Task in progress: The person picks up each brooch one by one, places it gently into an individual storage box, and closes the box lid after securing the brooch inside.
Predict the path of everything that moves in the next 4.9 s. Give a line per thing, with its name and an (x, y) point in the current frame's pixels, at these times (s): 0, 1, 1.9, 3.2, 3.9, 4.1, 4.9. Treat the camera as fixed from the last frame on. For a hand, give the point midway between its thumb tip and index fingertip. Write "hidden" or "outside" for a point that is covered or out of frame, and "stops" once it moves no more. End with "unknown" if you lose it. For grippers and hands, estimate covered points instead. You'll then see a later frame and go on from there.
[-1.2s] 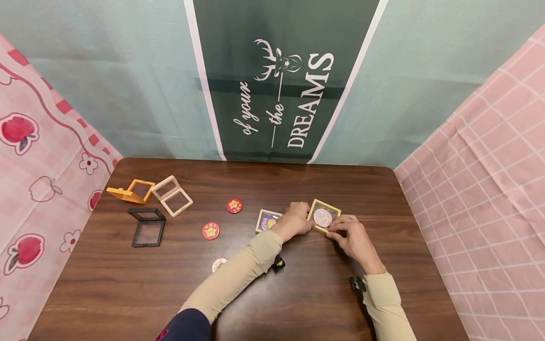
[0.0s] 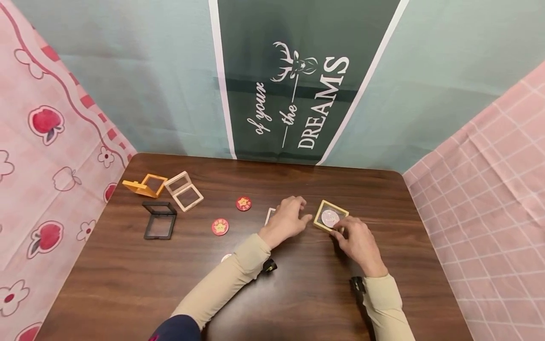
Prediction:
black hinged display box: (160, 221) (160, 221) (160, 221) (161, 224) (162, 232) (165, 236) (185, 248)
left hand: (314, 212) (218, 203) (139, 211) (153, 219) (153, 229) (156, 233) (177, 242)
right hand: (340, 233) (296, 238) (256, 258) (230, 267) (234, 263) (235, 263) (235, 257)

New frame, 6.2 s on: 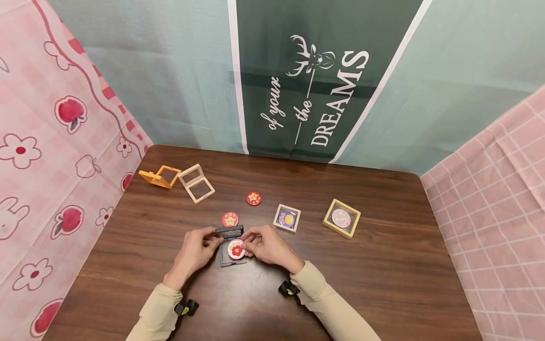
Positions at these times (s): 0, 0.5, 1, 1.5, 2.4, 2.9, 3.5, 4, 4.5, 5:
black hinged display box: (232, 246) (242, 246) (243, 245) (243, 245) (243, 245) (248, 246) (253, 251) (255, 252) (259, 252) (266, 255)
white round brooch with red flower: (237, 249) (244, 249) (244, 250) (244, 249) (244, 249) (249, 250) (253, 253) (256, 255) (259, 252) (266, 254)
left hand: (224, 241) (235, 240) (237, 241) (236, 244) (240, 249) (245, 251) (251, 254) (253, 255) (257, 258) (262, 260)
right hand: (245, 248) (253, 249) (255, 248) (256, 247) (265, 232) (257, 230) (262, 241) (263, 254) (267, 263) (272, 269)

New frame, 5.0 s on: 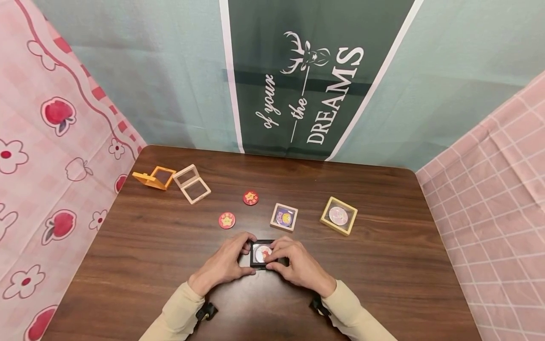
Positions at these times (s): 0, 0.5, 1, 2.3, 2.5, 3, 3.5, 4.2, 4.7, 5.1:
left hand: (260, 260) (264, 261) (264, 260) (237, 231) (217, 219) (182, 204) (163, 193) (156, 182) (154, 185) (153, 189)
right hand: (270, 269) (274, 272) (273, 272) (269, 266) (264, 259) (246, 252) (239, 231) (229, 226) stops

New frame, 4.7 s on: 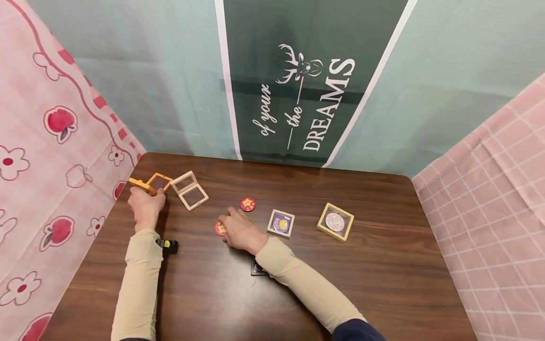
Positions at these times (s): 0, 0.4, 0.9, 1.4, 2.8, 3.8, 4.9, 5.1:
orange hinged display box: (151, 185) (150, 186) (147, 187) (146, 194) (171, 223) (192, 231) (202, 236) (203, 236)
pink-red round brooch with yellow star: (222, 227) (222, 228) (224, 229) (227, 230) (222, 238) (216, 239) (209, 239) (208, 240)
left hand: (152, 191) (152, 194) (142, 197) (138, 202) (164, 224) (185, 231) (195, 235) (195, 235)

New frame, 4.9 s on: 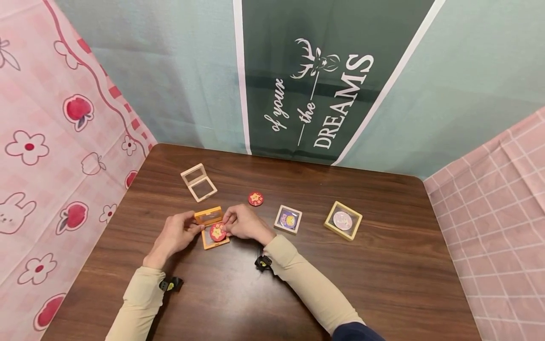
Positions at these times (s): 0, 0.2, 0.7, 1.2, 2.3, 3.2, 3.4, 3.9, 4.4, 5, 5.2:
left hand: (204, 228) (204, 228) (204, 228) (204, 228) (205, 214) (211, 230) (212, 234) (214, 242) (215, 248) stops
right hand: (227, 230) (225, 231) (225, 231) (227, 229) (228, 239) (227, 237) (228, 239) (229, 239) (223, 242) stops

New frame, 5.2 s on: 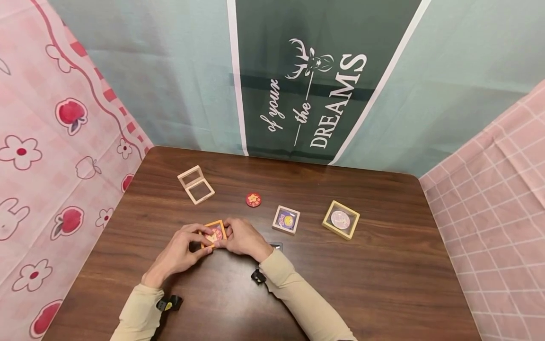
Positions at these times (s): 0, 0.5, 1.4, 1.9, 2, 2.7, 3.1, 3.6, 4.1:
left hand: (214, 252) (215, 252) (214, 253) (216, 247) (215, 241) (190, 198) (187, 191) (189, 188) (189, 187)
right hand: (221, 241) (222, 242) (221, 242) (224, 237) (227, 234) (248, 212) (257, 203) stops

